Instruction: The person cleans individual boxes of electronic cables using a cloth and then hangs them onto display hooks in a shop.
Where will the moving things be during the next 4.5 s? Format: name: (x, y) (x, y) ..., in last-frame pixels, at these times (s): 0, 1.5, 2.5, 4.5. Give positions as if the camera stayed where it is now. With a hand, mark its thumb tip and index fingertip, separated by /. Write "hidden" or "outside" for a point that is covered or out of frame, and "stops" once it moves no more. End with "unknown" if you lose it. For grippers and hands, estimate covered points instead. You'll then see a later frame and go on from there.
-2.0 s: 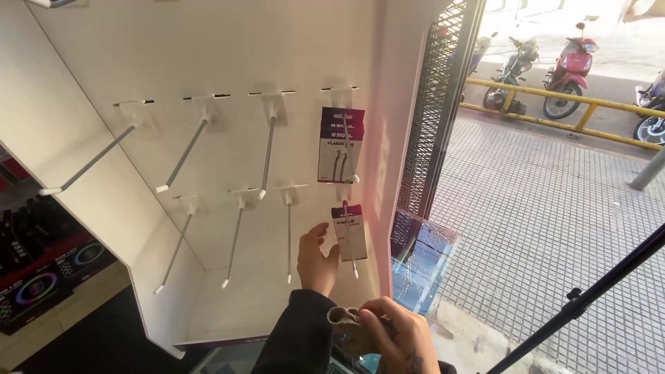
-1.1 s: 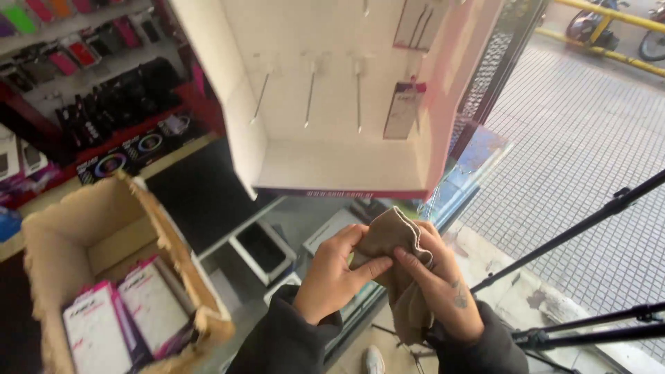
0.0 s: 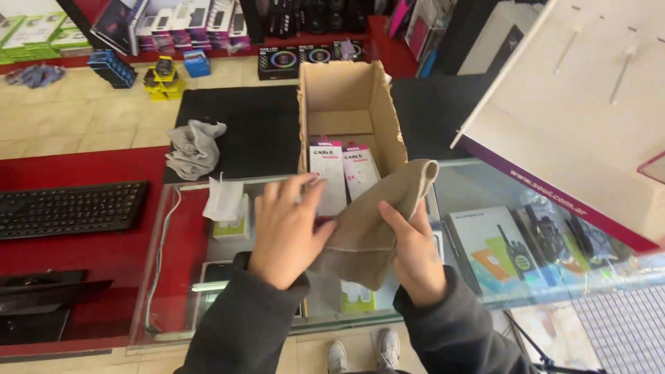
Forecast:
beige cleaning cloth: (372, 229) (424, 227) (582, 331) (566, 277)
white and magenta CABLE box: (327, 179) (386, 233) (606, 304) (547, 255)
left hand: (331, 221)/(325, 187) (366, 278)/(369, 243) (605, 316)/(632, 323) (536, 243)/(586, 255)
right hand: (382, 205)/(399, 178) (401, 244)/(411, 205) (582, 341)/(600, 305) (532, 288)/(586, 256)

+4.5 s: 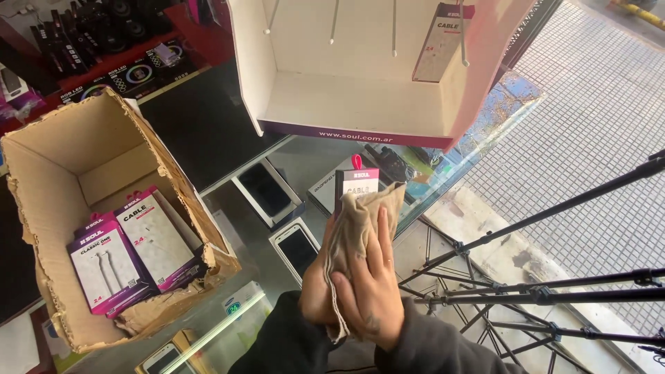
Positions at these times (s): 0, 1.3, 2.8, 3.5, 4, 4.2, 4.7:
beige cleaning cloth: (355, 244) (359, 246) (367, 268) (367, 243) (352, 261) (356, 256) (418, 258)
white and magenta CABLE box: (357, 213) (350, 215) (350, 247) (356, 248) (347, 254) (349, 269) (352, 304)
left hand: (326, 221)/(373, 205) (341, 229)/(359, 203) (348, 239)/(343, 212) (343, 235)/(373, 222) (330, 231)/(372, 218) (343, 239)/(386, 238) (340, 263)/(374, 290)
right hand: (338, 268)/(358, 218) (342, 291)/(352, 238) (369, 273)/(365, 225) (366, 248)/(370, 204) (340, 288)/(351, 226) (350, 250)/(362, 196) (399, 258)/(391, 242)

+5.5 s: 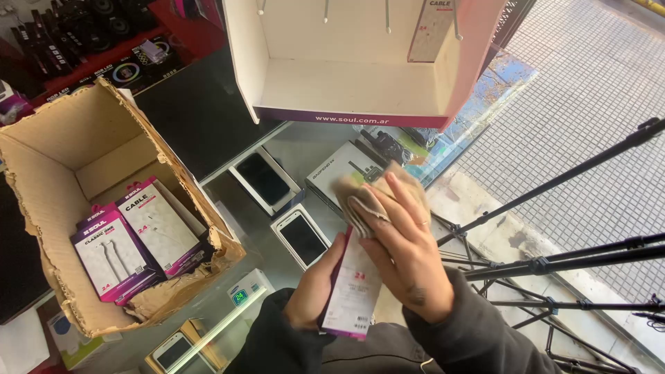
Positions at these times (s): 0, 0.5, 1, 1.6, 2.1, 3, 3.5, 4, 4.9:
beige cleaning cloth: (376, 203) (336, 261) (352, 277) (361, 301) (407, 314) (469, 167) (464, 147) (471, 133) (476, 119)
white and magenta CABLE box: (355, 283) (319, 223) (323, 249) (315, 270) (383, 245) (436, 117) (428, 101) (429, 60) (428, 42)
left hand: (348, 237)/(389, 249) (295, 211)/(339, 207) (297, 219)/(357, 223) (279, 244)/(325, 229) (404, 254)/(367, 202) (440, 102)/(432, 80) (429, 86)/(421, 67) (433, 47)/(424, 34) (434, 26)/(418, 18)
right hand: (365, 239)/(354, 206) (322, 320)/(299, 297) (348, 336)/(341, 332) (378, 336)/(357, 321) (396, 276)/(391, 261) (464, 106)/(457, 100) (457, 99)/(462, 85) (473, 92)/(470, 97) (478, 85)/(475, 91)

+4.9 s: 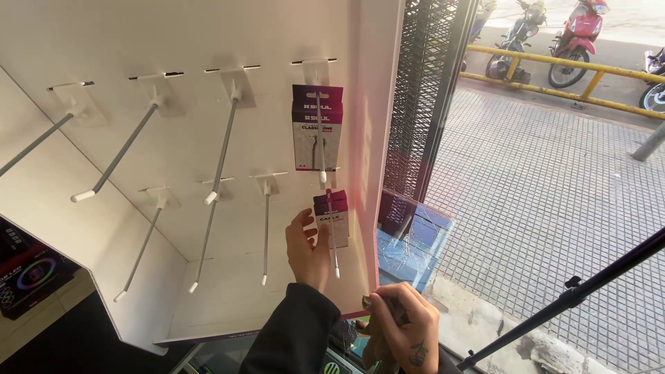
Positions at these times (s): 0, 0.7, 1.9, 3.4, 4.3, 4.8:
beige cleaning cloth: (380, 338) outside outside outside outside outside
left hand: (326, 223)/(312, 213) (337, 321)/(333, 293) outside outside outside outside
right hand: (373, 295)/(374, 300) outside/(373, 363) outside outside outside outside

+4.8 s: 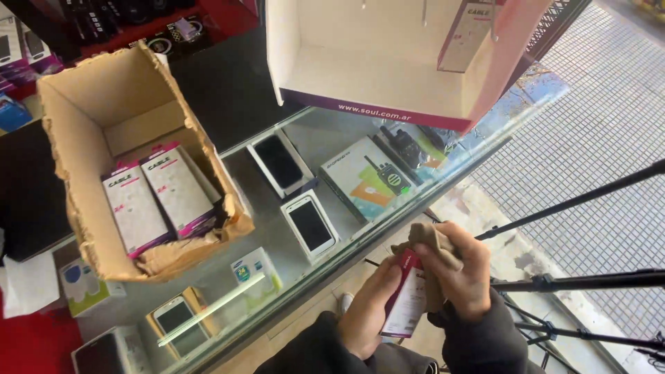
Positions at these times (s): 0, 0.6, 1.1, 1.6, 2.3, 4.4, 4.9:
beige cleaning cloth: (431, 255) (436, 220) (389, 219) (382, 191) (371, 223) (384, 239) (386, 225)
purple and white Classic One cable box: (405, 296) (409, 246) (387, 234) (373, 225) (359, 259) (368, 209) (360, 192)
left hand: (397, 267)/(417, 253) (387, 222)/(417, 218) (379, 230)/(407, 240) (396, 257)/(378, 207) (356, 221)/(381, 201) (341, 193)/(388, 200) (375, 189)/(371, 180)
right hand: (418, 245)/(424, 242) (421, 229)/(414, 202) (377, 300)/(360, 249) (363, 241)/(362, 199) (357, 219)/(352, 199) (381, 259)/(372, 222) (382, 247)/(382, 208)

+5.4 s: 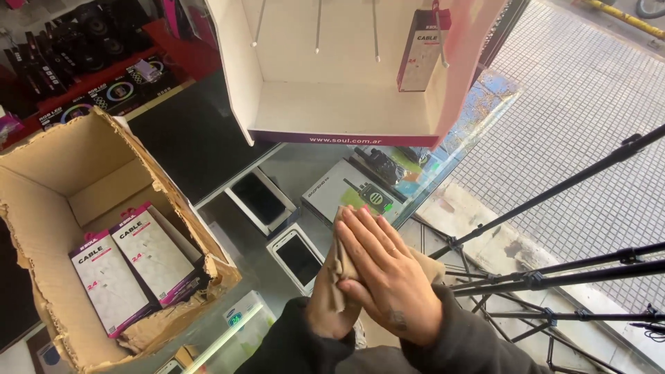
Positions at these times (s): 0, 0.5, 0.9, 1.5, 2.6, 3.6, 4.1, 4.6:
beige cleaning cloth: (348, 265) (368, 275) (373, 268) (394, 263) (411, 244) (347, 241) (324, 290) (347, 243)
purple and white Classic One cable box: (359, 264) (380, 295) (393, 298) (388, 285) (411, 310) (349, 275) (348, 245) (354, 277)
left hand: (345, 235)/(354, 211) (350, 243)/(386, 224) (354, 243)/(404, 236) (348, 245)/(399, 230) (410, 294)/(420, 301) (364, 242)/(363, 233) (311, 252)/(344, 234) (323, 233)/(361, 207)
right hand: (342, 283)/(342, 222) (379, 256)/(368, 231) (376, 257)/(365, 238) (396, 253)/(380, 238) (422, 263)/(418, 258) (371, 277)/(363, 229) (343, 296)/(327, 282) (364, 270)/(347, 235)

